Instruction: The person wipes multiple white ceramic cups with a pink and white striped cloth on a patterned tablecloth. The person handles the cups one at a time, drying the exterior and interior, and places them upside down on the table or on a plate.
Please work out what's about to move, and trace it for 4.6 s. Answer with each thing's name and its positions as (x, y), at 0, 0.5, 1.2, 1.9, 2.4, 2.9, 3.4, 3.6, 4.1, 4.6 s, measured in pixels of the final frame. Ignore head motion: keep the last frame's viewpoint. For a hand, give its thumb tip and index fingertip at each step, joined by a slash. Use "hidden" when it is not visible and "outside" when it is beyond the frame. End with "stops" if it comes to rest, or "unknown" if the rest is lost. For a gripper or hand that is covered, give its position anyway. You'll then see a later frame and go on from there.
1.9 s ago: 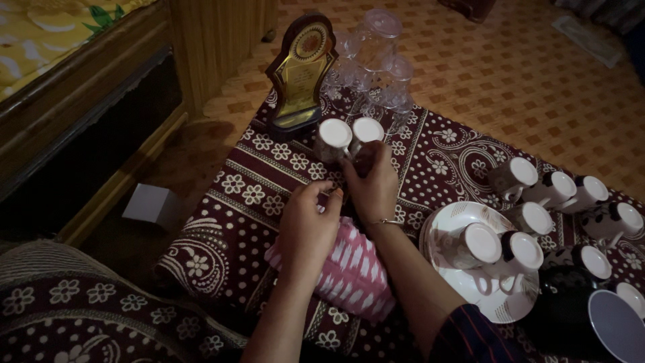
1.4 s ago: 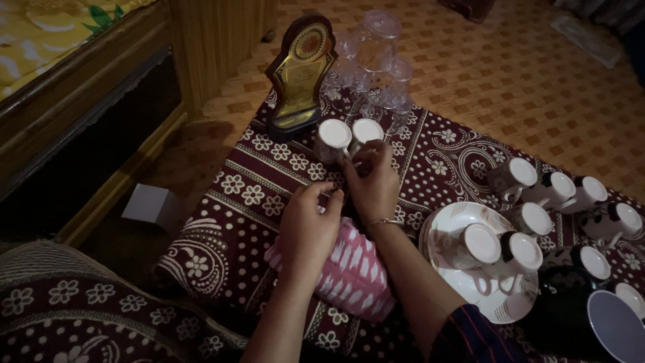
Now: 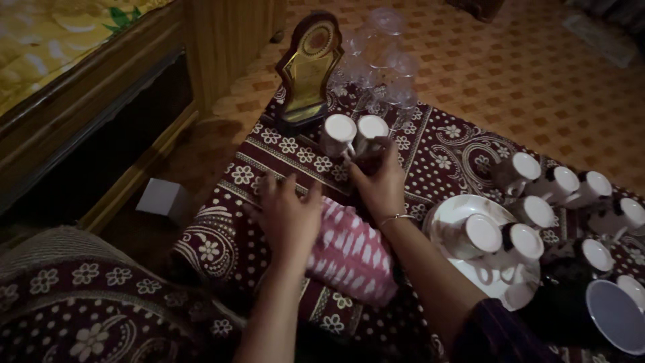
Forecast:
pink and white striped cloth: (345, 251) (345, 251) (345, 251) (345, 251) (345, 251) (345, 251) (345, 251) (345, 251) (345, 251) (341, 215)
white patterned cup with orange inner rim: (531, 212) (531, 212) (531, 212) (531, 212) (503, 202) (522, 187) (485, 181) (401, 202) (297, 213) (304, 215)
left hand: (319, 185)/(294, 176) (308, 195)/(284, 178) (392, 198)/(378, 164) (530, 217)/(515, 172) (509, 218)/(499, 183) (535, 202)/(522, 171) (495, 193)/(483, 146) (410, 218)/(409, 164) (304, 226)/(294, 185) (313, 229)/(301, 187)
right hand: (350, 163)/(376, 140) (349, 207)/(376, 170) (541, 241)/(582, 191) (604, 246)/(630, 208) (598, 242)/(630, 208) (609, 236)/outside (594, 253)/outside (583, 263)/(621, 224) (399, 256)/(406, 212) (355, 237)/(350, 214)

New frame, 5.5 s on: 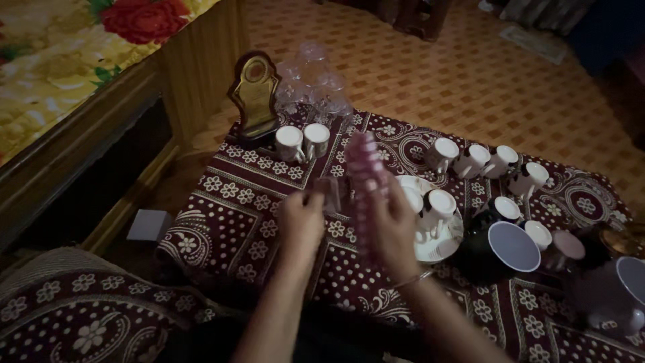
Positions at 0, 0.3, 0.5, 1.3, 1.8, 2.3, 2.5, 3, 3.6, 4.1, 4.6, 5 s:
pink and white striped cloth: (366, 187) (332, 173) (334, 189) (323, 182) (324, 190) (296, 195) (321, 194) (303, 189) (354, 182) (495, 194) (514, 186) (513, 180)
white patterned cup with orange inner rim: (324, 196) (322, 202) (321, 206) (318, 209) (316, 208) (312, 210) (311, 211) (312, 209) (315, 207) (408, 194) (480, 205) (491, 198)
left hand: (322, 186)/(325, 202) (320, 195)/(334, 201) (305, 198)/(319, 209) (304, 223)/(300, 224) (301, 219)/(299, 216) (295, 227)/(295, 227) (300, 222)/(299, 223) (298, 222)/(297, 219) (311, 211)/(304, 213) (398, 195)/(394, 212) (481, 209)/(469, 217) (463, 190)/(462, 200)
right hand: (365, 189)/(362, 172) (335, 187)/(335, 173) (346, 174)/(326, 176) (330, 189)/(332, 172) (323, 188)/(319, 184) (308, 204)/(308, 190) (327, 190)/(323, 182) (316, 189)/(320, 177) (371, 170)/(361, 175) (517, 180)/(496, 183) (531, 177)/(511, 171) (522, 179)/(507, 170)

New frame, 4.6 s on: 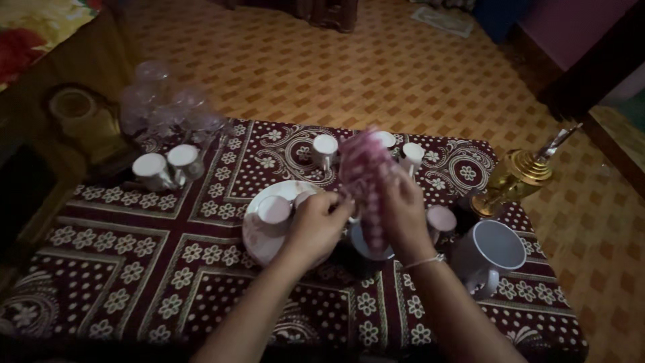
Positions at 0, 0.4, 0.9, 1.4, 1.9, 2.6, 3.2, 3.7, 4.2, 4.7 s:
pink and white striped cloth: (365, 179) (360, 174) (386, 169) (392, 174) (402, 163) (376, 161) (377, 160) (409, 148) (406, 172) (398, 184)
white patterned cup with orange inner rim: (353, 200) (361, 191) (371, 181) (379, 187) (383, 177) (370, 178) (359, 179) (359, 179) (384, 182) (385, 181)
left hand: (351, 205)/(348, 214) (339, 187)/(344, 196) (359, 180)/(354, 201) (367, 185)/(359, 200) (366, 171)/(357, 183) (377, 186)/(364, 158) (378, 193)/(366, 167) (375, 188)/(359, 180) (385, 193)/(377, 176) (385, 193)/(377, 175)
right hand: (381, 166)/(370, 161) (372, 170)/(366, 161) (400, 155)/(372, 163) (402, 150)/(374, 160) (400, 161)/(378, 162) (387, 167)/(383, 160) (382, 164)/(370, 165) (409, 166)/(411, 151) (410, 164)/(388, 163) (415, 168)/(383, 166)

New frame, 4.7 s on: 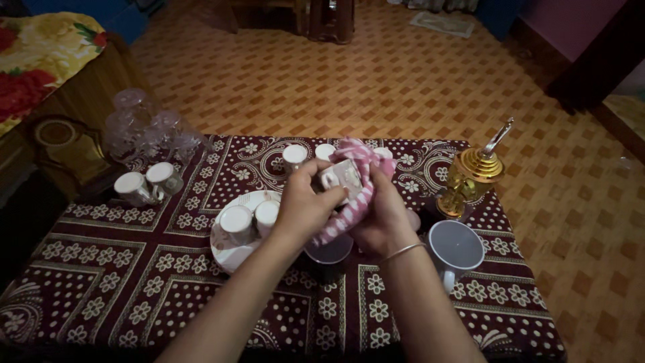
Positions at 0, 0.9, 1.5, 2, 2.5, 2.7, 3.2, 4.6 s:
pink and white striped cloth: (358, 182) (343, 167) (346, 171) (385, 165) (365, 166) (368, 167) (378, 168) (355, 192)
white patterned cup with orange inner rim: (344, 179) (326, 182) (330, 184) (334, 185) (351, 183) (353, 181) (365, 180) (343, 190)
left hand: (343, 191)/(338, 174) (335, 187)/(331, 172) (336, 190)/(336, 177) (334, 182)/(331, 173) (348, 180)/(352, 178) (349, 179)/(353, 175) (364, 177)/(369, 172) (346, 185)/(351, 179)
right hand: (372, 165)/(343, 165) (340, 169)/(332, 173) (345, 171)/(337, 174) (392, 159)/(382, 164) (367, 161)/(349, 164) (375, 157)/(354, 164) (392, 149)/(363, 154) (368, 163)/(338, 166)

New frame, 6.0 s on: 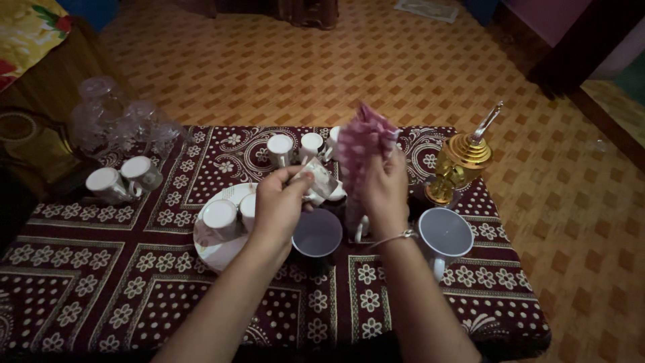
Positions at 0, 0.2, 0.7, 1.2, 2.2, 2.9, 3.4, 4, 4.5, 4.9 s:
pink and white striped cloth: (363, 151) (295, 155) (324, 156) (302, 157) (319, 154) (331, 150) (311, 157) (362, 142) (348, 155) (359, 150)
white patterned cup with orange inner rim: (316, 182) hidden hidden hidden hidden hidden hidden (328, 170) (319, 174) (311, 174)
left hand: (310, 174)/(316, 172) (303, 161)/(310, 157) (317, 170)/(322, 169) (313, 158)/(309, 150) (316, 164)/(321, 154) (316, 169)/(326, 161) (299, 169)/(309, 155) (330, 177)/(308, 158) (333, 199)/(310, 154) (326, 193)/(295, 153)
right hand: (371, 141)/(360, 141) (315, 183)/(304, 144) (325, 165)/(320, 157) (327, 165)/(317, 137) (324, 161)/(321, 139) (341, 152)/(329, 131) (312, 169)/(312, 150) (360, 153)/(340, 150) (348, 152)/(318, 168) (353, 154)/(352, 153)

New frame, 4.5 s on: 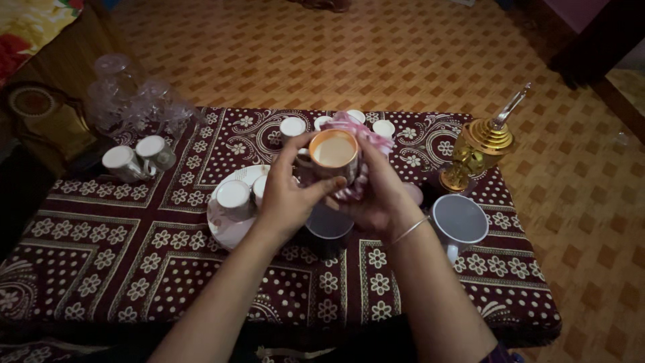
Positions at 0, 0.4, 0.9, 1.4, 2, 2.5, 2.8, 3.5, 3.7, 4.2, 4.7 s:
pink and white striped cloth: (361, 139) (372, 134) (336, 136) (283, 170) (277, 203) (208, 237) (214, 247) (202, 217) (190, 234) (211, 240) (188, 237)
white patterned cup with orange inner rim: (333, 156) (324, 157) (310, 152) (284, 161) (252, 173) (201, 220) (186, 220) (191, 222) (188, 224) (193, 218) (186, 224)
left hand: (346, 182)/(323, 136) (339, 177)/(308, 136) (307, 147)/(308, 136) (253, 132)/(298, 134) (257, 167)/(248, 165) (188, 197)/(218, 214) (186, 231)/(191, 212) (172, 203)/(197, 211) (176, 209)/(205, 220) (192, 221)/(201, 210) (172, 205)/(200, 216)
right hand: (361, 136)/(330, 152) (366, 138)/(365, 137) (330, 140)/(336, 135) (276, 208)/(286, 144) (272, 174)/(258, 189) (201, 244)/(199, 229) (211, 223)/(209, 232) (200, 222)/(204, 211) (184, 236)/(190, 221) (209, 221)/(207, 219) (186, 236)/(188, 222)

